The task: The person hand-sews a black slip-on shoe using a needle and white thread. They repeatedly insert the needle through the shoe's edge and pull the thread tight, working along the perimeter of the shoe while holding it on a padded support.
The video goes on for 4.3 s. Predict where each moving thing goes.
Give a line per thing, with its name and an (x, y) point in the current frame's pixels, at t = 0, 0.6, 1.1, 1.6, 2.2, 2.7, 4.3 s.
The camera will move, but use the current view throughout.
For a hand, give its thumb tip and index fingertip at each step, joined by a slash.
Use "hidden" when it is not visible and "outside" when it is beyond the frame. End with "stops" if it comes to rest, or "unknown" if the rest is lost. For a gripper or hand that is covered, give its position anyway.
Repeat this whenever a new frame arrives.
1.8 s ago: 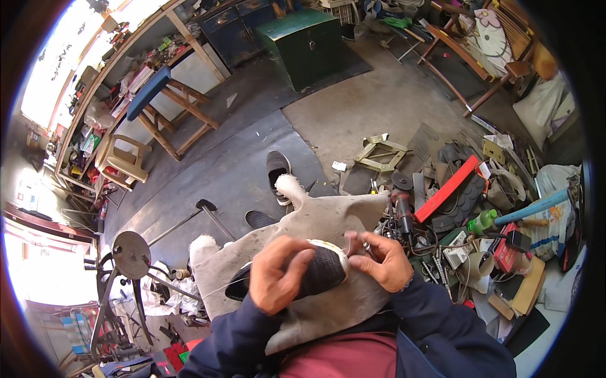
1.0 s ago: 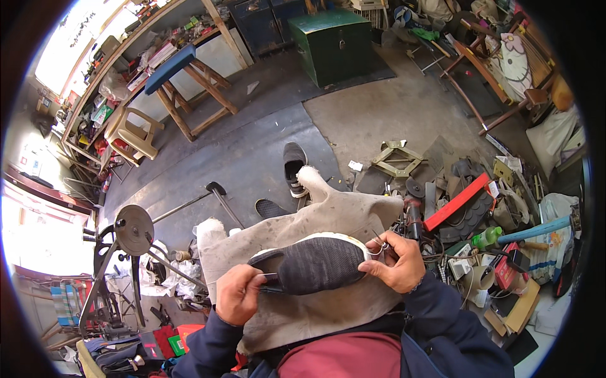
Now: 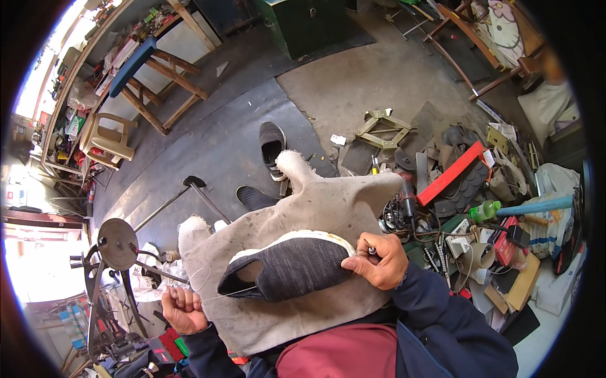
black slip-on shoe with white sole: (289, 266) (296, 266) (298, 270) (289, 268) (278, 265) stops
stitching awl needle: (372, 250) (415, 205) (378, 278) (377, 272) (363, 254) (354, 251) (370, 250)
white thread: (227, 294) (238, 268) stops
left hand: (162, 286)/(172, 296) (296, 289)/(289, 272) (349, 279)/(337, 231) (344, 275)/(339, 231) (344, 267)/(344, 230) (339, 262)/(340, 226) (349, 268)/(344, 226)
right hand: (343, 264)/(367, 262) (402, 209)/(400, 207) (374, 284)/(365, 260) (379, 281)/(364, 261) (370, 258)/(356, 252) (360, 256)/(350, 248) (370, 258)/(366, 249)

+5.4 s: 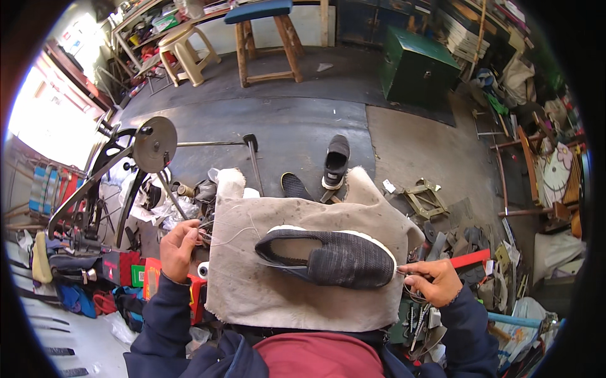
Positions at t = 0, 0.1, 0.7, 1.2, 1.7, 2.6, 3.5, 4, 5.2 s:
black slip-on shoe with white sole: (327, 257) (327, 257) (330, 258) (332, 257) (334, 257) (327, 250) (340, 255) stops
stitching awl needle: (411, 273) (412, 271) (411, 279) (407, 277) (399, 277) (410, 275) (422, 262) (425, 260) (401, 260)
white thread: (237, 246) (238, 248) (290, 260) (294, 258) (243, 229) (244, 235) (243, 238) (245, 241) (265, 235)
left hand: (194, 231)/(200, 228) (193, 237)/(190, 226) (289, 266)/(292, 261) (286, 252)/(287, 257) (301, 246)/(318, 251) (371, 257)/(384, 265) (369, 227)/(387, 241) (360, 226)/(377, 241) (198, 215)/(188, 234)
right hand: (410, 281)/(402, 271) (411, 282)/(404, 270) (414, 284)/(407, 275) (410, 282)/(402, 275) (404, 282)/(397, 276) (406, 278)/(405, 276) (407, 268)/(428, 263) (438, 272)/(426, 253) (380, 261)/(402, 261)

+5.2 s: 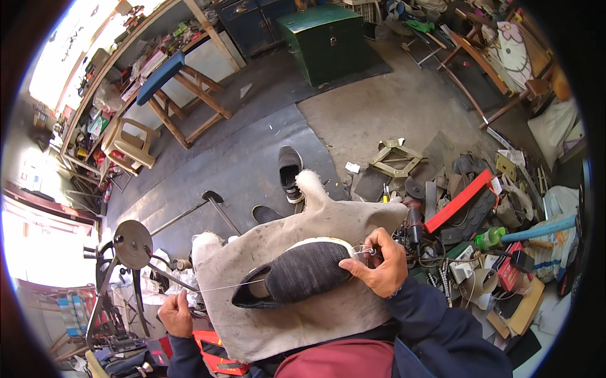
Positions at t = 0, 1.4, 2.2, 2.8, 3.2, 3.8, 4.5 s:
stitching awl needle: (367, 251) (414, 223) (386, 244) (379, 257) (378, 254) (380, 276) (374, 281)
white thread: (227, 286) (325, 244) (229, 296) (233, 301) (230, 302) (257, 271) (257, 271)
left hand: (182, 289)/(182, 306) (334, 248)/(332, 248) (157, 289)/(163, 283) (159, 294)/(165, 290) (174, 294)/(179, 293) (348, 284)/(337, 236) (351, 279)/(342, 234)
right hand: (344, 264)/(370, 252) (432, 220)/(418, 217) (400, 212)/(390, 233) (347, 273)/(373, 266) (349, 269)/(369, 264) (380, 280)/(374, 259) (373, 289)/(363, 268)

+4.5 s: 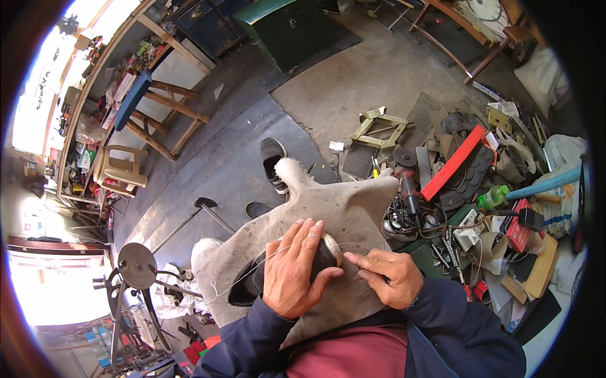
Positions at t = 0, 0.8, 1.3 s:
stitching awl needle: (364, 267) (351, 248) (347, 242)
left hand: (339, 268)/(320, 222) (336, 257)/(329, 223) (334, 251)/(326, 218)
right hand: (364, 275)/(349, 255) (358, 252)/(344, 249) (355, 249)/(342, 241)

